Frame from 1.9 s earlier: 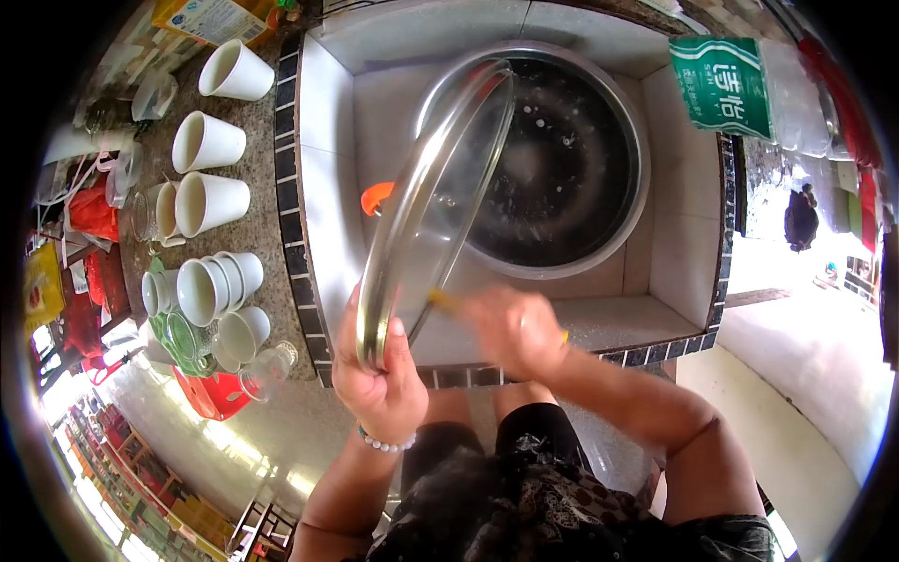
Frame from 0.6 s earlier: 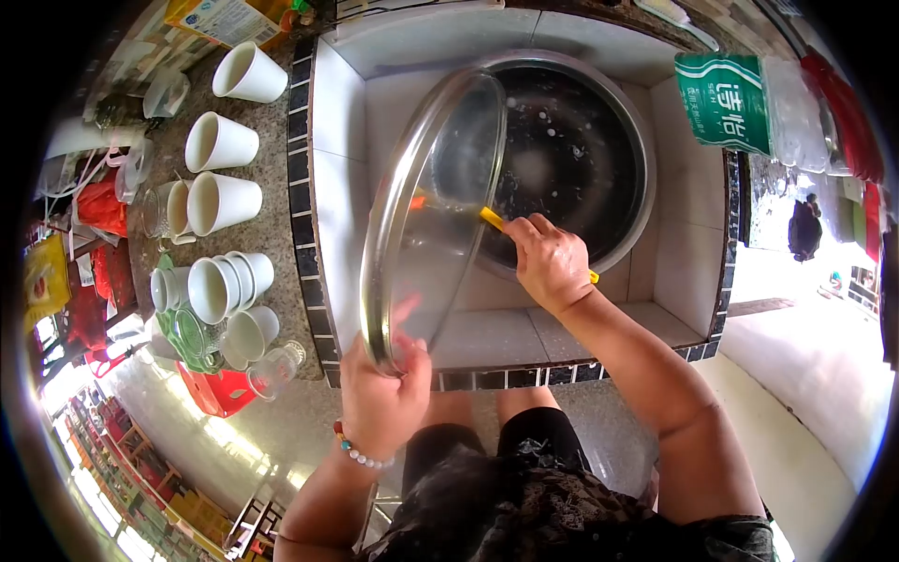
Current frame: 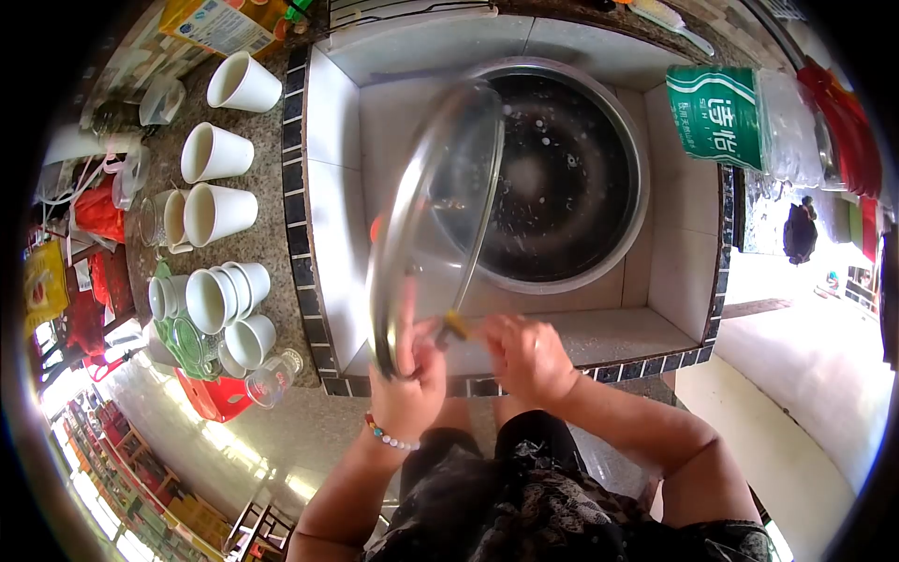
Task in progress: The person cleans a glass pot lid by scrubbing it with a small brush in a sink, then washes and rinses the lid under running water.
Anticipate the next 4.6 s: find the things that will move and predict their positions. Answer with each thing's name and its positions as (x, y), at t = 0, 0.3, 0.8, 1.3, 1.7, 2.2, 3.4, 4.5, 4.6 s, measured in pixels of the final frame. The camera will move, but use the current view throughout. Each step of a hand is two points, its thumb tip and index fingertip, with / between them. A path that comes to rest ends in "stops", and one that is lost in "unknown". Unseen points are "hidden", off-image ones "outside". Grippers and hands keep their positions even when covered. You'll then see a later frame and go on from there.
glass pot lid with orange handle: (435, 225) (475, 252) (446, 231) (429, 237) (476, 267) (425, 239) (417, 246) (372, 209) (375, 207)
small yellow brush: (494, 339) (494, 364) (529, 271) (518, 301) (527, 268) (537, 226) (524, 243) (539, 218) (523, 226)
left hand: (418, 340)/(403, 284) (414, 348)/(415, 300) (423, 346)/(425, 304) (425, 349)/(423, 307) (412, 346)/(414, 311) (421, 345)/(423, 306) (436, 346)/(428, 308) (322, 280)/(282, 194) (324, 283)/(287, 194)
right hand: (492, 338)/(484, 335) (479, 359)/(469, 351) (514, 267)/(508, 265) (503, 296)/(498, 292) (483, 315)/(477, 312) (525, 225)/(513, 217) (498, 231)/(499, 220) (521, 225)/(529, 198) (513, 226)/(505, 205)

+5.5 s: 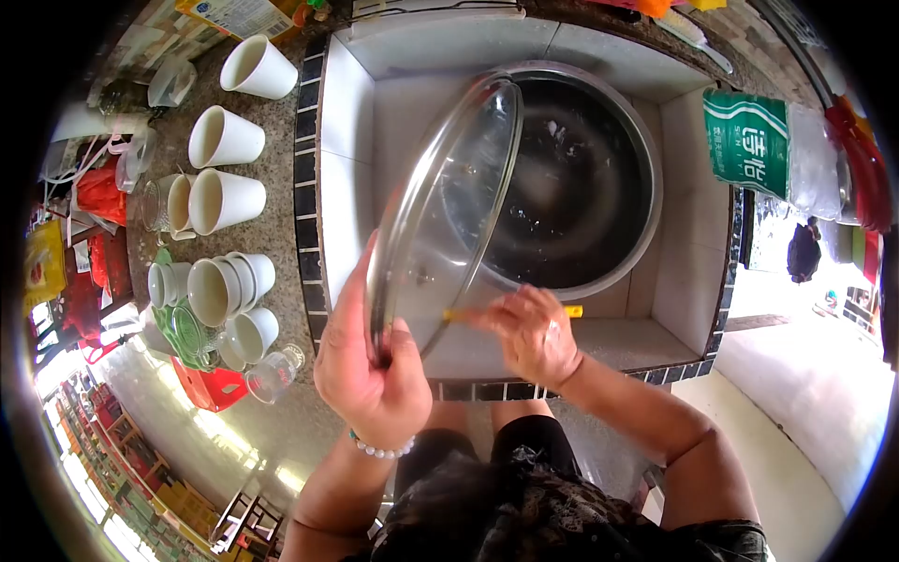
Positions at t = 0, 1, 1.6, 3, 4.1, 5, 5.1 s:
glass pot lid with orange handle: (442, 218) (458, 214) (464, 211) (478, 214) (486, 237) (502, 233) (487, 225)
small yellow brush: (511, 312) (532, 287) (519, 304) (533, 286) (539, 279) (560, 238) (575, 224)
left hand: (387, 316)/(349, 251) (401, 326)/(373, 258) (398, 322)/(366, 253) (410, 326)/(385, 259) (414, 339)/(386, 288) (423, 334)/(409, 280) (414, 333)/(394, 275)
right hand: (505, 318)/(484, 305) (517, 294)/(496, 288) (510, 313)/(486, 305) (520, 294)/(495, 281) (529, 282)/(504, 268) (555, 233)/(530, 213) (581, 223)/(568, 194)

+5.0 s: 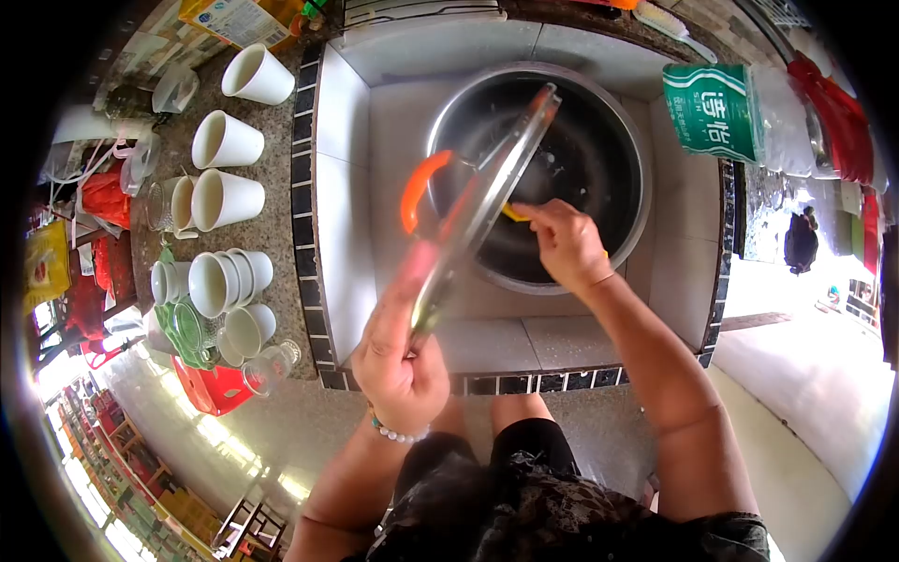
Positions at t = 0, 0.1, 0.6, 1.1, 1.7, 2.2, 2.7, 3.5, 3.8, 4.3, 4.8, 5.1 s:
glass pot lid with orange handle: (480, 218) (467, 211) (451, 201) (451, 203) (469, 223) (472, 225) (526, 315) (440, 265) (406, 256) (403, 226) (425, 205) (433, 191)
small yellow brush: (548, 230) (563, 217) (553, 212) (527, 243) (543, 245) (513, 293) (627, 256) (588, 277) (556, 245) (559, 210) (594, 214) (549, 237)
left hand: (408, 318)/(391, 262) (400, 318)/(378, 258) (394, 313)/(359, 249) (399, 311)/(357, 259) (413, 333)/(419, 290) (419, 321)/(422, 288) (418, 321)/(427, 297) (268, 342)/(338, 287) (289, 343)/(311, 280) (303, 278)/(327, 234) (314, 231)/(365, 200) (339, 221)/(373, 192)
right hand: (543, 226)/(518, 207) (569, 216)/(555, 188) (541, 199)/(525, 176) (524, 236)/(511, 215) (537, 243)/(521, 231) (504, 301)/(482, 289) (631, 197)/(580, 222) (580, 263)/(539, 252) (542, 218)/(516, 213) (540, 192)/(523, 178) (586, 191)/(580, 182) (535, 229)/(523, 219)

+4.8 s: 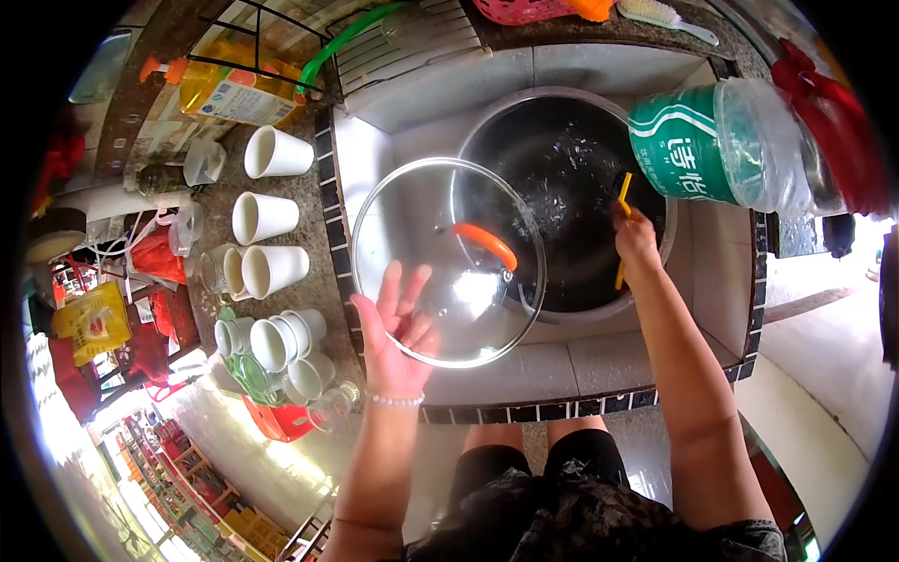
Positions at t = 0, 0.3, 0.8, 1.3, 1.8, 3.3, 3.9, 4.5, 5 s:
small yellow brush: (624, 232) (568, 275) (591, 296) (568, 301) (598, 301) (565, 199) (589, 228) (519, 157) (556, 200)
left hand: (352, 298)/(392, 264) (373, 285)/(399, 255) (368, 289)/(390, 264) (371, 286)/(397, 260) (360, 287)/(384, 267) (389, 266)/(396, 269) (393, 263)/(402, 270) (404, 265)/(399, 282) (400, 263)/(396, 284)
right hand: (612, 209)/(606, 200) (553, 270)/(543, 259) (567, 301)/(577, 297) (547, 310)/(556, 307) (587, 292)/(580, 282) (550, 192)/(526, 175) (571, 214)/(556, 203) (501, 164)/(475, 159) (546, 191)/(531, 181)

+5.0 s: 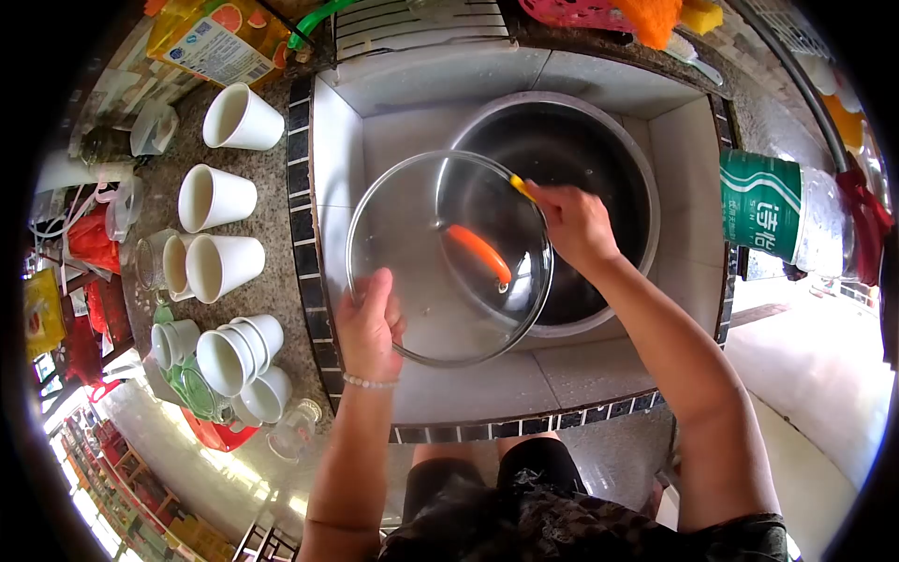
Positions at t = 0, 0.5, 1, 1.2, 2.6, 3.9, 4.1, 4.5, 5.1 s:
glass pot lid with orange handle: (449, 259) (449, 249) (449, 246) (447, 239) (446, 242) (531, 302) (529, 304) (543, 342) (489, 285)
small yellow brush: (552, 211) (558, 232) (563, 304) (566, 267) (441, 340) (639, 342) (640, 335) (617, 255) (592, 283)
left hand: (383, 267)/(377, 292) (386, 265)/(382, 286) (384, 261)/(381, 282) (387, 260)/(383, 281) (344, 281)/(389, 261) (393, 319)/(395, 306) (382, 279)/(395, 281) (452, 305)/(467, 246) (419, 294)/(419, 262)
right hand: (544, 200)/(527, 188) (554, 216)/(553, 221) (557, 280)/(556, 275) (558, 257)/(557, 252) (435, 340)/(400, 313) (628, 350)/(623, 312) (627, 345)/(620, 304) (609, 275)/(586, 259) (589, 291)/(570, 265)

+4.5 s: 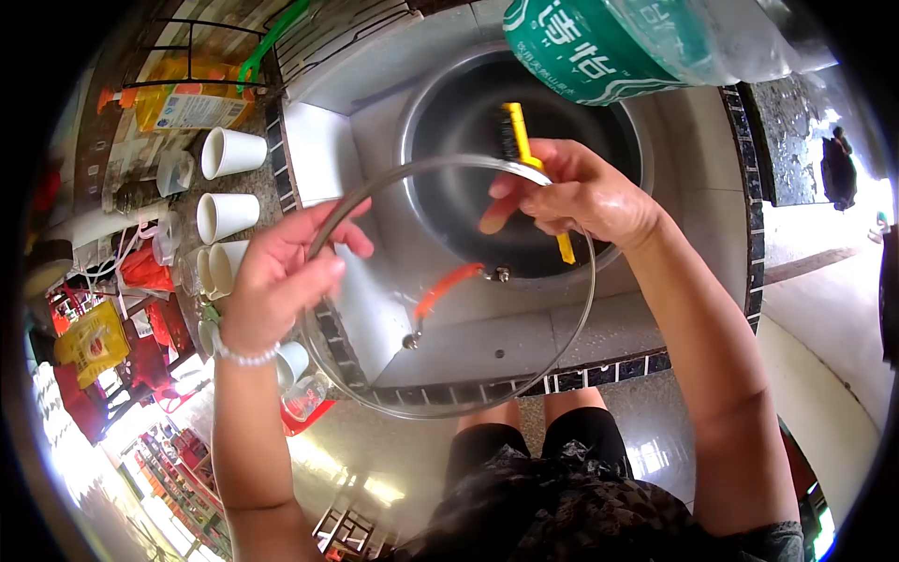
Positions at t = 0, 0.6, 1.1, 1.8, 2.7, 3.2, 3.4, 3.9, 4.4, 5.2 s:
glass pot lid with orange handle: (449, 285) (365, 236) (358, 237) (376, 245) (349, 237) (357, 241) (366, 250) (373, 258) (356, 255) (340, 244)
small yellow brush: (538, 180) (558, 223) (513, 243) (471, 286) (488, 284) (473, 284) (456, 291) (514, 168) (496, 173) (495, 231)
left hand: (337, 258)/(357, 207) (302, 253)/(303, 229) (312, 279)/(306, 251) (325, 312)/(310, 279) (309, 321)/(293, 285) (314, 330)/(294, 294) (327, 326)/(302, 294) (334, 345)/(311, 303) (323, 338)/(302, 291) (319, 289)/(281, 244)
right hand: (532, 205)/(500, 193) (556, 232)/(529, 208) (501, 255)/(484, 255) (471, 293)/(450, 292) (485, 282)/(465, 274) (469, 297)/(476, 296) (455, 288)/(470, 285) (490, 178)/(515, 177) (483, 175)/(509, 176) (500, 231)/(486, 216)

